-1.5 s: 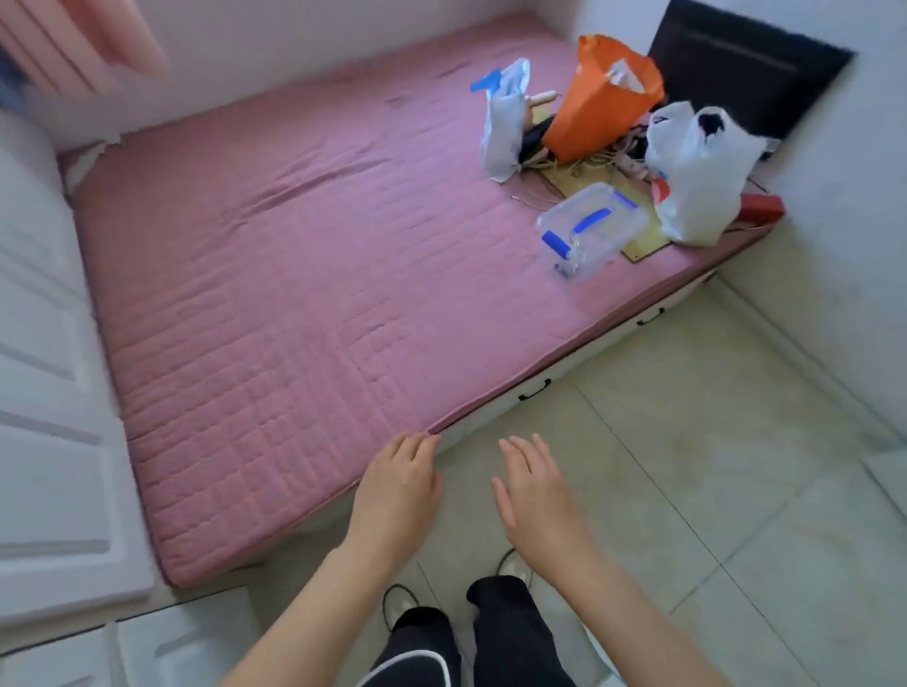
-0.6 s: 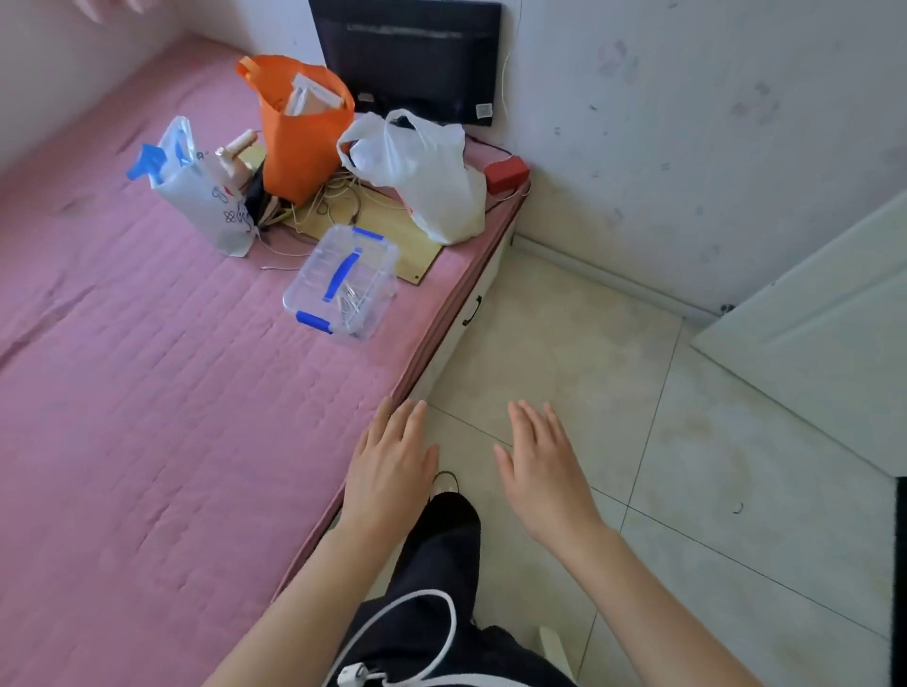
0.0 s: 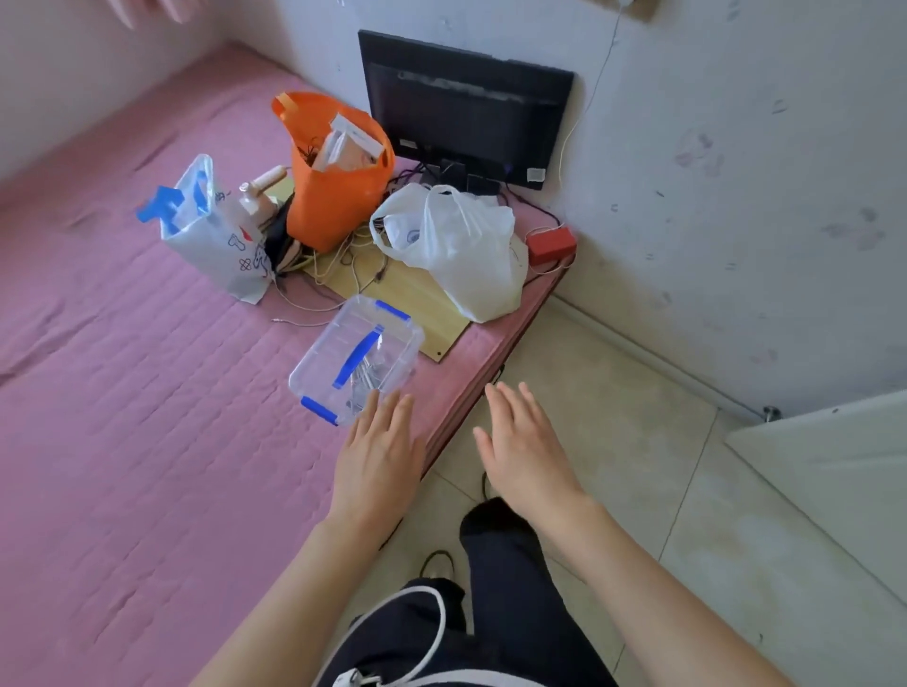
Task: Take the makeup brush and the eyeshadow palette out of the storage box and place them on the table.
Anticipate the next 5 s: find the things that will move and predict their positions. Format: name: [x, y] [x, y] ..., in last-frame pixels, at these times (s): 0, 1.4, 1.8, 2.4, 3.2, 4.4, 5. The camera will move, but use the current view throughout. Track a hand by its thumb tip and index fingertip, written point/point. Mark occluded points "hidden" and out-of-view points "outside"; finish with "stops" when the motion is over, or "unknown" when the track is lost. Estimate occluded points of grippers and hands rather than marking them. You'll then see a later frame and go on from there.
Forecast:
clear lid with blue handle: [357, 358] [360, 360] [364, 364] [365, 369] [368, 372] [368, 370] [336, 342]
left hand: [417, 435]/[406, 396] [328, 401]/[309, 409] [314, 396]/[318, 410] [308, 406]/[319, 413] [300, 418]/[314, 411] [356, 371]/[346, 366] [314, 338]/[306, 332]
right hand: [478, 423]/[493, 380] [381, 308]/[383, 303] [381, 309]/[388, 305] [386, 312]/[388, 311] [392, 306]/[396, 317] [371, 355]/[362, 347] [332, 320]/[321, 313]

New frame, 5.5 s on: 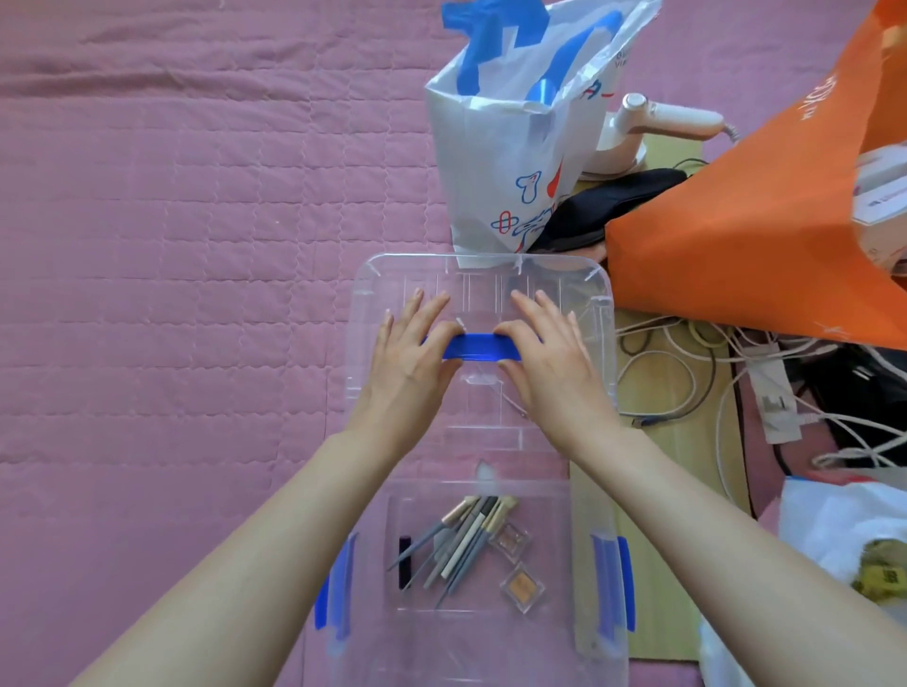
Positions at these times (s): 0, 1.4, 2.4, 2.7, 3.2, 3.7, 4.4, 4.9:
clear lid with blue handle: [480, 354] [471, 407] [472, 417] stops
left hand: [452, 360]/[453, 340] [431, 396]/[434, 368] [416, 581]/[409, 559] [413, 577]/[407, 551] [413, 572]/[412, 555] [415, 612]/[395, 573] [446, 535]/[443, 538] [441, 523]/[439, 527]
right hand: [505, 363]/[502, 338] [498, 404]/[497, 359] [517, 586]/[526, 560] [523, 578]/[528, 548] [505, 585]/[516, 555] [532, 578]/[516, 566] [494, 541]/[521, 519] [506, 543]/[522, 533]

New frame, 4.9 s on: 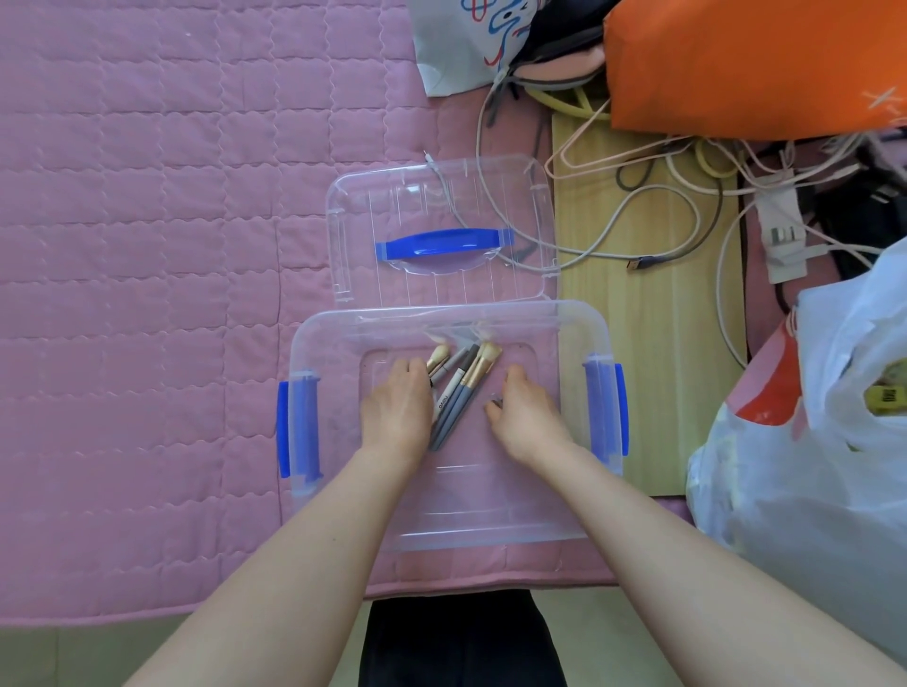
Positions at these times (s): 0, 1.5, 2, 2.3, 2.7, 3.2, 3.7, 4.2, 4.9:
white and grey makeup pencils: [448, 388] [404, 415] outside hidden hidden hidden hidden hidden hidden
small black cosmetic tube: hidden [397, 443] outside hidden hidden hidden hidden hidden hidden
square pink eyeshadow case: hidden [508, 436] outside hidden hidden hidden hidden hidden hidden
left hand: [419, 382]/[418, 386] [416, 440]/[409, 463] outside unknown
right hand: [491, 397]/[507, 387] [487, 444]/[482, 424] outside/[457, 637] unknown

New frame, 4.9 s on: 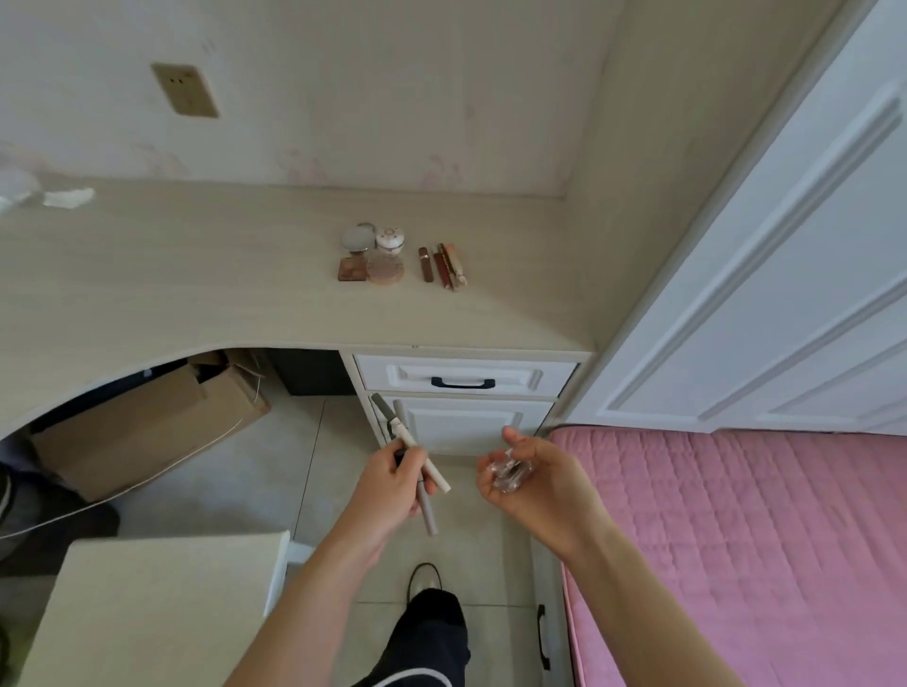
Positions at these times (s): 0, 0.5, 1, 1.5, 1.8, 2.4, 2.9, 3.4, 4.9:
white and grey makeup pencils: [412, 450] [434, 323] [485, 275] [485, 275] [475, 277] [470, 271] stops
small black cosmetic tube: [400, 458] [425, 322] [479, 266] [487, 268] [479, 271] [486, 266] [492, 262] [486, 275] [475, 273]
square pink eyeshadow case: [507, 470] [503, 309] [532, 246] [523, 250] [511, 254] [501, 257] stops
square orange eyeshadow case: [514, 480] [511, 328] [543, 257] [520, 262] [510, 264] [515, 263] [519, 262] [514, 270] [499, 269]
left hand: [422, 451]/[429, 473] [440, 315]/[445, 327] [490, 259]/[492, 268] [489, 259]/[484, 267] [478, 263]/[473, 271] [464, 263]/[464, 271] [491, 253]/[484, 257] [485, 261]/[474, 263] [479, 263]/[488, 249]
right hand: [500, 460]/[500, 432] [495, 301]/[496, 307] [526, 244]/[522, 244] [516, 253]/[517, 249] [508, 261]/[512, 255] [502, 258]/[507, 258] [514, 256]/[516, 252] [511, 271]/[514, 265] [505, 283]/[518, 267]

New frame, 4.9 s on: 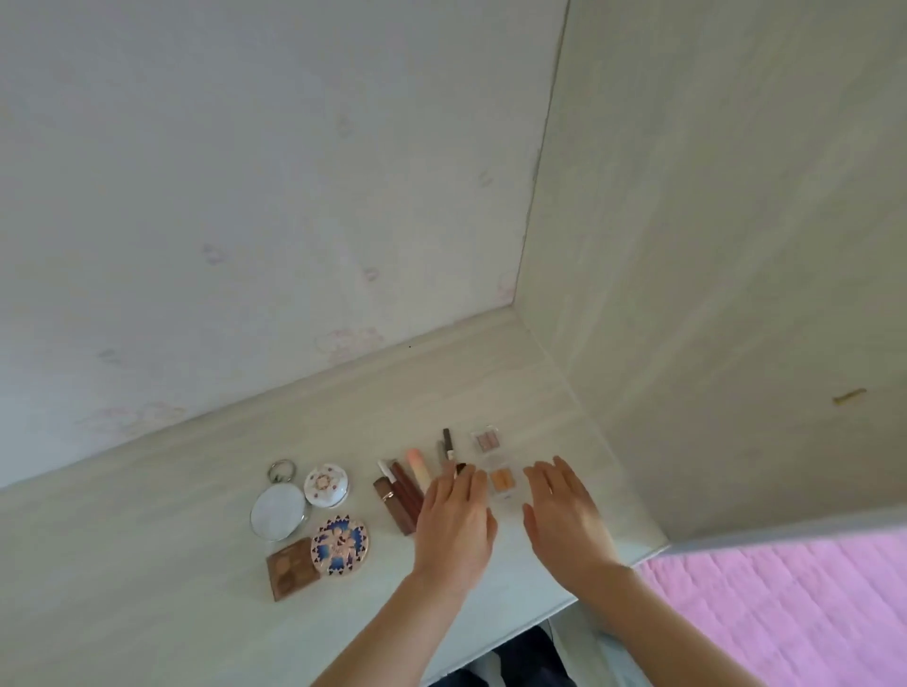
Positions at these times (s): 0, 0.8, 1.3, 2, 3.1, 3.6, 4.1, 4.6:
left hand: [484, 511]/[482, 475] outside outside unknown
right hand: [528, 519]/[532, 480] outside outside unknown

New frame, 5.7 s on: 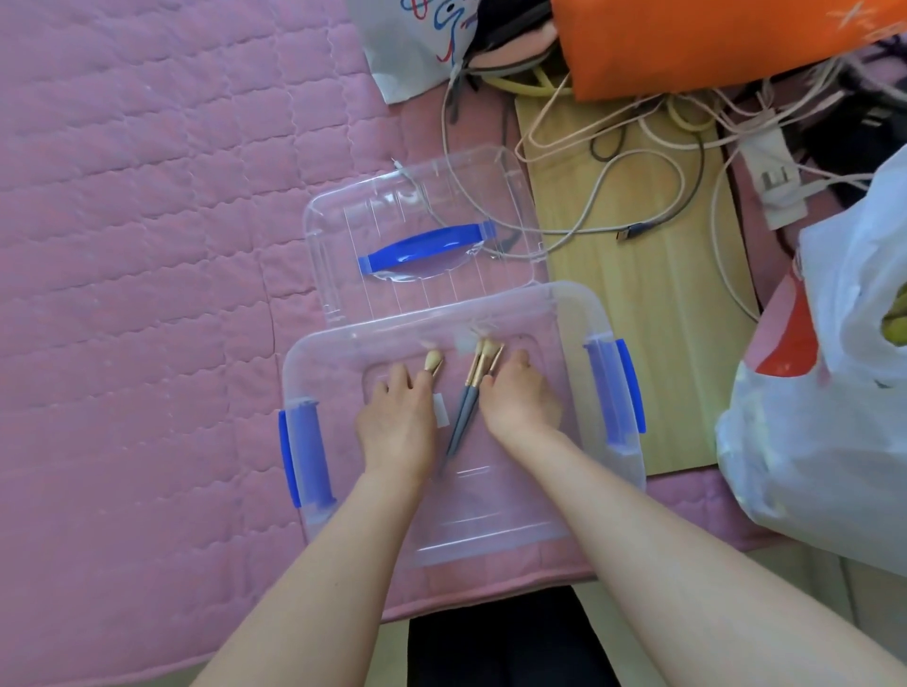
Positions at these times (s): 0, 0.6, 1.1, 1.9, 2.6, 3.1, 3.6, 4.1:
grey and gold makeup brushes: [429, 371] [429, 380] [415, 376] [418, 389] [405, 398] [388, 445] hidden hidden
grey and gold makeup brushes: [469, 397] [460, 393] [463, 389] [470, 370] [454, 379] [502, 425] hidden hidden
left hand: [411, 410]/[429, 356] [420, 391]/[411, 390] [416, 393]/[410, 397] [415, 408]/[406, 409] [403, 411]/[404, 417] [399, 449]/[404, 484] unknown
right hand: [497, 373]/[515, 366] [502, 370]/[519, 367] [479, 370]/[495, 377] [466, 377]/[481, 382] [452, 386]/[457, 382] [481, 413]/[480, 438] unknown

